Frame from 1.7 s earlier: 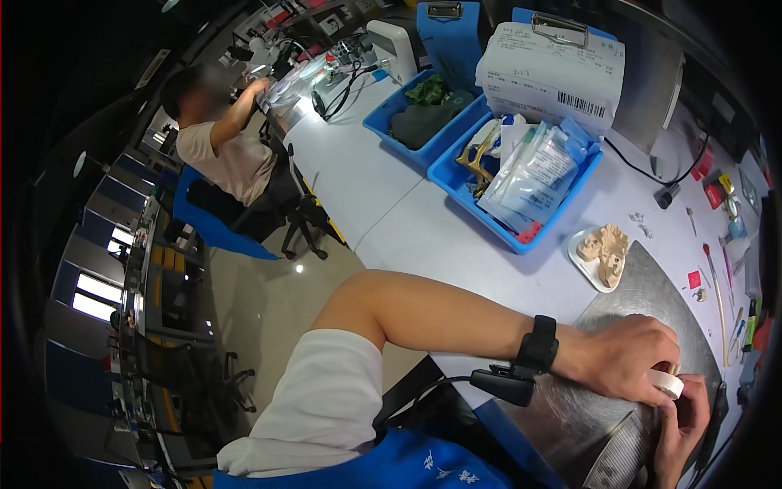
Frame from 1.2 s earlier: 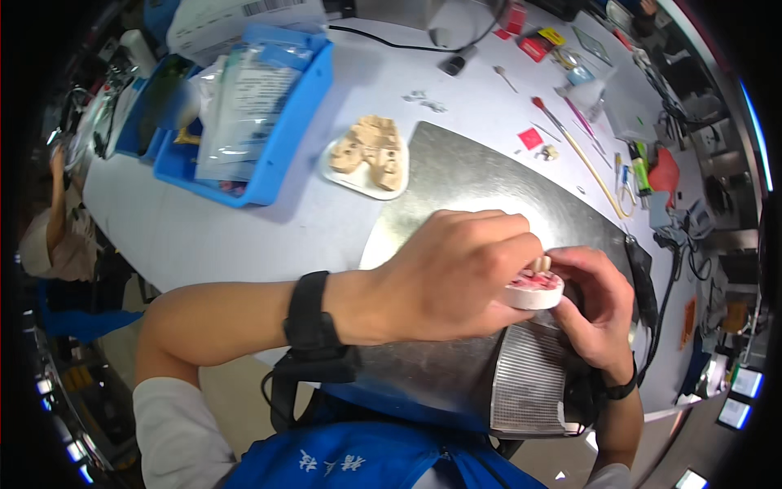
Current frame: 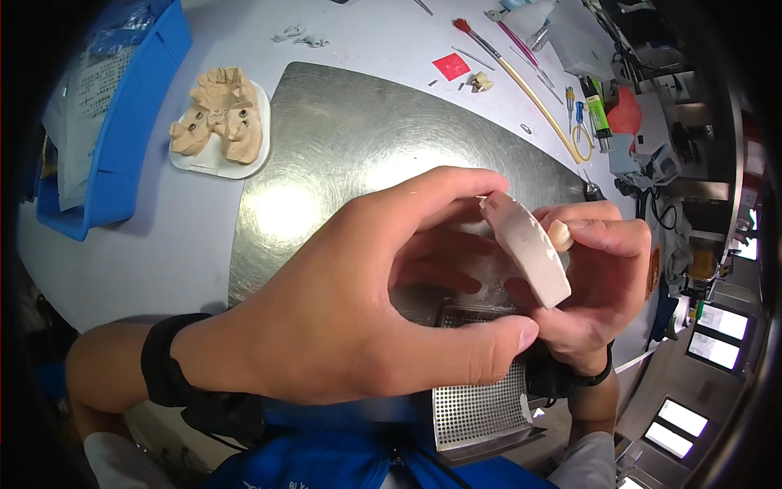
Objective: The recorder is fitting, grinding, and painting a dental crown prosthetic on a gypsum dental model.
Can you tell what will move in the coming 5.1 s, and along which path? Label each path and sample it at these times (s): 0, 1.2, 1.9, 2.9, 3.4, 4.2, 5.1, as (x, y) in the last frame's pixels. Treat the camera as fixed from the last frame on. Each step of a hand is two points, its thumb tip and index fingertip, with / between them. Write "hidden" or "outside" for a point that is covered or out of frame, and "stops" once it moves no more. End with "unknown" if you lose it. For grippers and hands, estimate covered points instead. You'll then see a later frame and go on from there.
white gypsum model with red spots: (528, 248) (489, 251) (487, 248) (482, 252) (502, 291) (492, 326) (491, 345)
ivory dental crown: (558, 235) (525, 254) (525, 255) (532, 252) (541, 275) (497, 289) (481, 315)
left hand: (498, 355)/(497, 185) (499, 377)/(499, 178) (491, 383)/(500, 168) (557, 354)/(466, 194) (498, 195)/(521, 268) (451, 328)/(521, 267) (470, 339)/(510, 283)
right hand: (501, 302)/(570, 228) (534, 277)/(527, 239) (549, 266)/(533, 234) (569, 257)/(525, 218) (502, 416)/(523, 178) (484, 404)/(463, 275) (499, 437)/(461, 288)

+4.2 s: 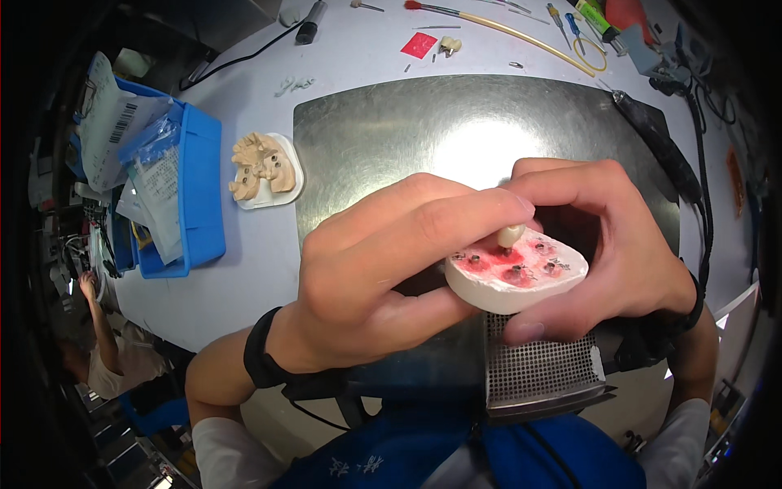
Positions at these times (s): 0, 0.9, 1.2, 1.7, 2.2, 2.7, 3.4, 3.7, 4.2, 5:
white gypsum model with red spots: (516, 271) (516, 292) (515, 291) (518, 294) (489, 271) (493, 288) (491, 292) (491, 293) (513, 196) hidden
ivory dental crown: (511, 233) (496, 262) (495, 261) (500, 261) (504, 226) (514, 235) (519, 238) (519, 240) (578, 154) hidden
left hand: (486, 282)/(515, 203) (502, 289)/(504, 223) (502, 291)/(502, 224) (507, 295)/(512, 226) (482, 257)/(483, 199) (507, 276)/(508, 207) (492, 278)/(504, 212) (492, 280)/(507, 215) (522, 300)/(475, 50) unknown
right hand: (519, 355)/(481, 228) (546, 395)/(482, 241) (547, 394)/(485, 247) (556, 403)/(488, 243) (563, 253)/(490, 152) (520, 311)/(484, 151) (518, 319)/(483, 158) (534, 342)/(480, 159) (586, 319)/(543, 47) (653, 55)/(632, 17)

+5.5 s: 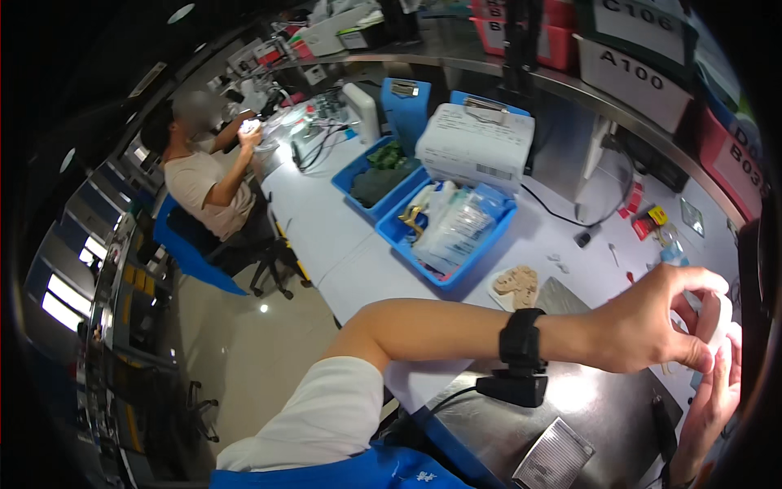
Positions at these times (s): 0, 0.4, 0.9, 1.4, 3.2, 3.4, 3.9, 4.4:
white gypsum model with red spots: (714, 324) (697, 329) (693, 343) (684, 361) (676, 376) (678, 363) (685, 355) (693, 357)
left hand: (703, 370)/(726, 297) (694, 372)/(704, 307) (687, 390)/(690, 318) (644, 422)/(711, 295) (658, 438)/(692, 341) (671, 418)/(692, 312) (663, 411)/(696, 316) (677, 413)/(699, 323)
right hand: (728, 358)/(728, 330) (688, 408)/(717, 371) (666, 419)/(688, 394) (673, 405)/(696, 377) (662, 396)/(700, 352) (661, 387)/(692, 360) (691, 388)/(719, 357) (679, 385)/(701, 359)

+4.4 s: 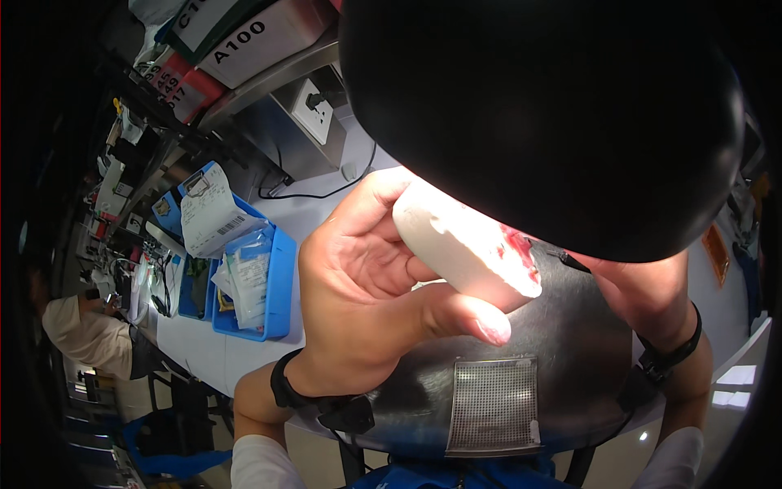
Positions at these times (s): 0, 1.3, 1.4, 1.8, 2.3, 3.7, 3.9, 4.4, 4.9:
white gypsum model with red spots: (469, 247) (478, 257) (487, 253) (441, 316) (434, 328) (425, 335) (427, 337) stops
ivory dental crown: hidden hidden hidden (501, 287) (458, 326) (463, 313) (455, 312) (459, 311) (466, 316)
left hand: (498, 342)/(458, 192) (534, 362)/(450, 183) (526, 334)/(471, 196) (454, 380)/(460, 234) (370, 331)/(470, 300) (404, 359)/(431, 288) (421, 365)/(428, 292) (454, 428)/(411, 301) (438, 381)/(412, 293)
right hand: (538, 265)/(538, 215) (565, 256)/(535, 200) (567, 255)/(533, 197) (533, 320)/(504, 252) (469, 346)/(458, 304) (471, 296)/(457, 292) (468, 306)/(460, 295) (470, 308)/(466, 297) (483, 324)/(470, 309)

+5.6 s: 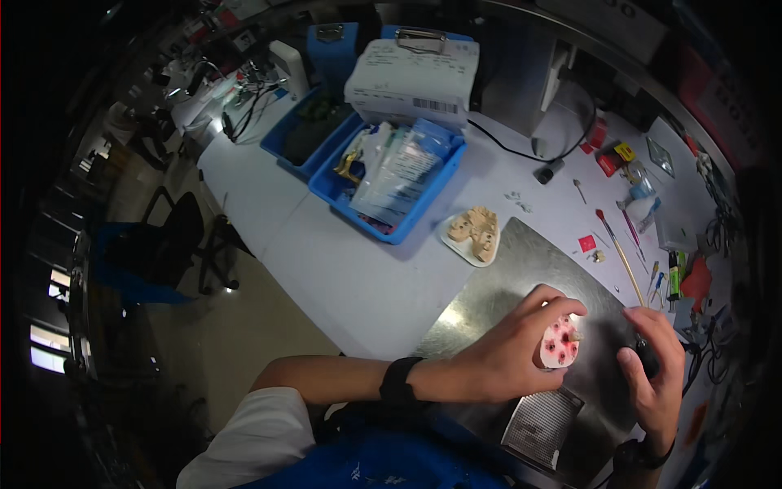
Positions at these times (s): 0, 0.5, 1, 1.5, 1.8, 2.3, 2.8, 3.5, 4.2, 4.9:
white gypsum model with red spots: (560, 341) (558, 315) (562, 309) (571, 298) (590, 311) (588, 310) stops
ivory dental crown: (573, 336) hidden hidden hidden hidden (595, 302) stops
black rotary grinding handpiece: (645, 355) (640, 372) (624, 361) (629, 365) (632, 352) (613, 321) (601, 306) stops
left hand: (562, 366)/(583, 312) (553, 341)/(579, 294) (557, 338)/(587, 286) (577, 321)/(586, 277) (591, 335)/(595, 284) (580, 336)/(580, 294) (582, 335)/(578, 300) stops
right hand: (623, 358)/(635, 317) (646, 378)/(651, 360) (631, 370)/(644, 346) (637, 389)/(650, 367) (630, 382)/(645, 353) (609, 340)/(631, 300) (599, 332)/(617, 286) stops

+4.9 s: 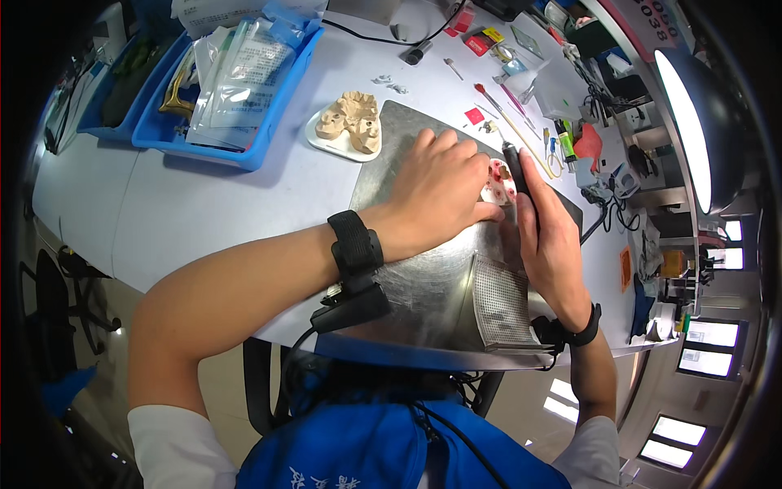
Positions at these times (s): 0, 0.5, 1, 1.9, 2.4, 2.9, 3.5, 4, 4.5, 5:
white gypsum model with red spots: (496, 183) (501, 187) (498, 191) (497, 161) stops
ivory dental crown: (500, 174) (500, 174) (517, 171) (535, 214) (535, 223) (520, 228) (516, 233) (513, 231) stops
black rotary grinding handpiece: (518, 174) (549, 196) (551, 199) (554, 204) (581, 256) (615, 257) (587, 272) (578, 270) stops
left hand: (501, 215)/(478, 179) (498, 216)/(514, 156) (499, 225)/(505, 168) (532, 199)/(537, 197) (537, 205)/(549, 217) (526, 217)/(531, 222) (520, 222)/(525, 220) (518, 222)/(520, 216) stops
right hand: (525, 198)/(528, 150) (561, 197)/(565, 178) (524, 181)/(527, 168) (565, 219)/(573, 207) (575, 272)/(587, 271) (595, 274)/(601, 230) (556, 258)/(566, 242) (543, 250)/(553, 236) stops

